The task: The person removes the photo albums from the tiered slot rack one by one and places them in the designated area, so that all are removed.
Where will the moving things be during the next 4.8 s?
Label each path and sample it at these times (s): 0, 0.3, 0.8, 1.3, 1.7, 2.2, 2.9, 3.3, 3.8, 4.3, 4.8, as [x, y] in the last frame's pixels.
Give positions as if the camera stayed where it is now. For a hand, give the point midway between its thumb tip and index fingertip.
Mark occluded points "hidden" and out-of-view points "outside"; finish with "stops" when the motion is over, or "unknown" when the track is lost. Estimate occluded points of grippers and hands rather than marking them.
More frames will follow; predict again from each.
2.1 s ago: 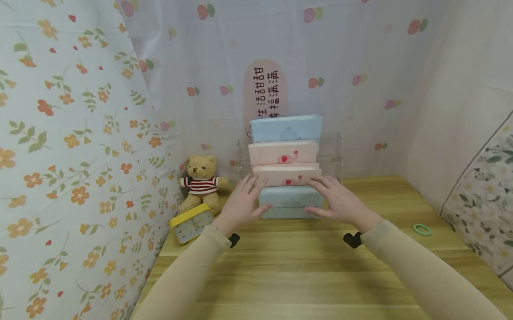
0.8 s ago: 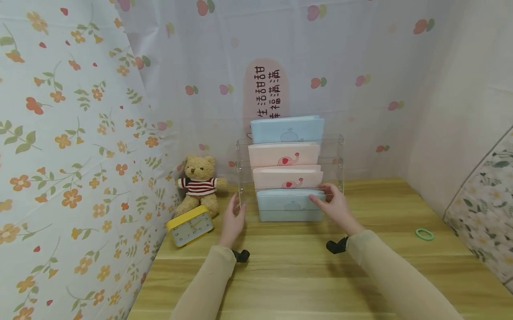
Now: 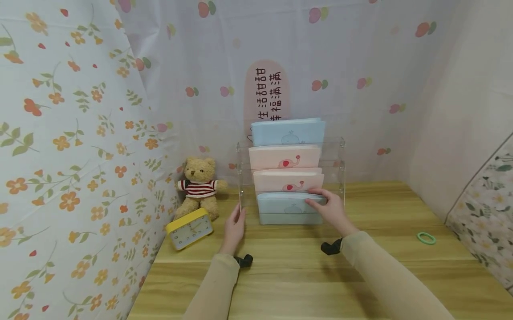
blue whale photo album: [290, 208] [290, 209] [289, 208] [290, 200] [291, 203] [293, 227] [294, 241] [294, 243] [294, 251] [295, 264] [295, 274]
right hand: [310, 196] [310, 197] [310, 197] [314, 190] [318, 192] [317, 211] [315, 223] [312, 224] [312, 231] [310, 241] [309, 250]

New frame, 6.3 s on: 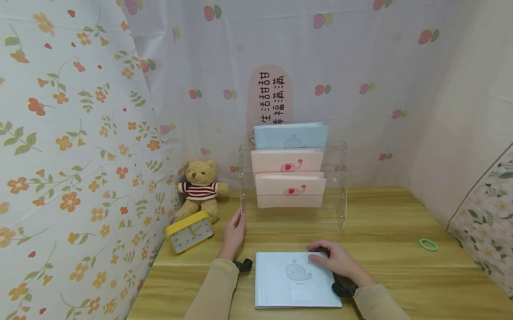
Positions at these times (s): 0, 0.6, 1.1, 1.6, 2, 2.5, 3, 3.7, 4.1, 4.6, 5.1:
pink elephant photo album: [290, 190] [290, 190] [290, 190] [289, 190] [289, 191] [290, 190] [289, 189] [288, 179] [288, 199] [289, 222] [292, 228]
right hand: [311, 254] [324, 198] [324, 177] [316, 175] [309, 177] [307, 178] [307, 176] [312, 168] [311, 186] [309, 205] [309, 212]

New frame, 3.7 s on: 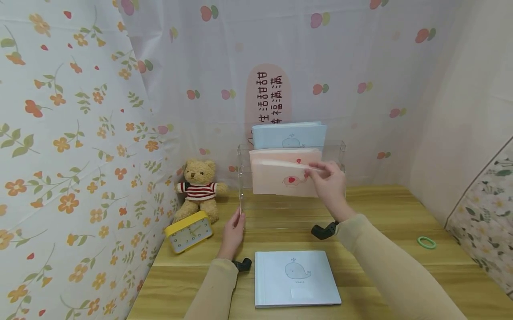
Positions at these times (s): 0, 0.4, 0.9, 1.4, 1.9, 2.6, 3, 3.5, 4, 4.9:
pink elephant photo album: [286, 179] [287, 198] [288, 222] [291, 227] [290, 231] [291, 246] [292, 248] stops
right hand: [310, 167] [310, 185] [307, 204] [307, 211] [307, 215] [307, 226] [308, 229] [308, 231] [308, 236] [322, 232]

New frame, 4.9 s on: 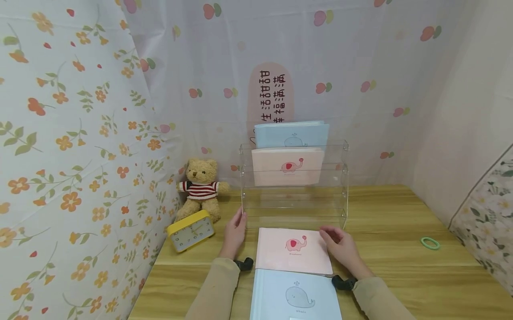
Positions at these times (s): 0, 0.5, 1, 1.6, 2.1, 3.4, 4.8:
pink elephant photo album: [289, 167] [289, 167] [289, 167] [289, 167] [288, 166] [289, 154] [336, 181]
right hand: [324, 232] [328, 215] [324, 169] [317, 148] [306, 150] [313, 144] [372, 188]

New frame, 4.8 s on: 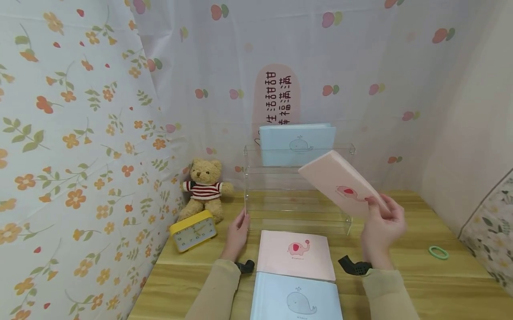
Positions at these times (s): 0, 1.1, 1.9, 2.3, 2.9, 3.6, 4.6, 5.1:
pink elephant photo album: [341, 185] [404, 179] [384, 196] [375, 202] [371, 212] [365, 210] [364, 212] [354, 214]
right hand: [378, 194] [436, 201] [412, 210] [402, 211] [398, 215] [396, 218] [390, 226] [381, 213]

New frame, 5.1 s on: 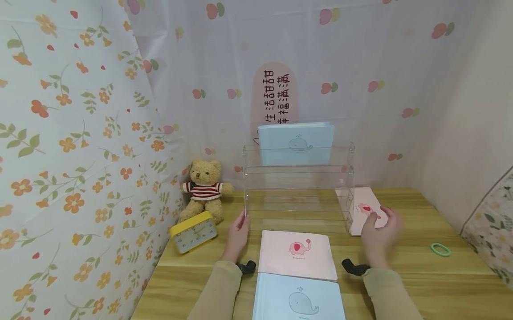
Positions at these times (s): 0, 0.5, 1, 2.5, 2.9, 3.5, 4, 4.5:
blue whale photo album: [296, 144] [296, 144] [296, 144] [296, 141] [302, 126] [306, 154] [316, 184] [349, 218]
right hand: [382, 210] [346, 160] [329, 126] [321, 126] [332, 115] [339, 144] [347, 175] [379, 204]

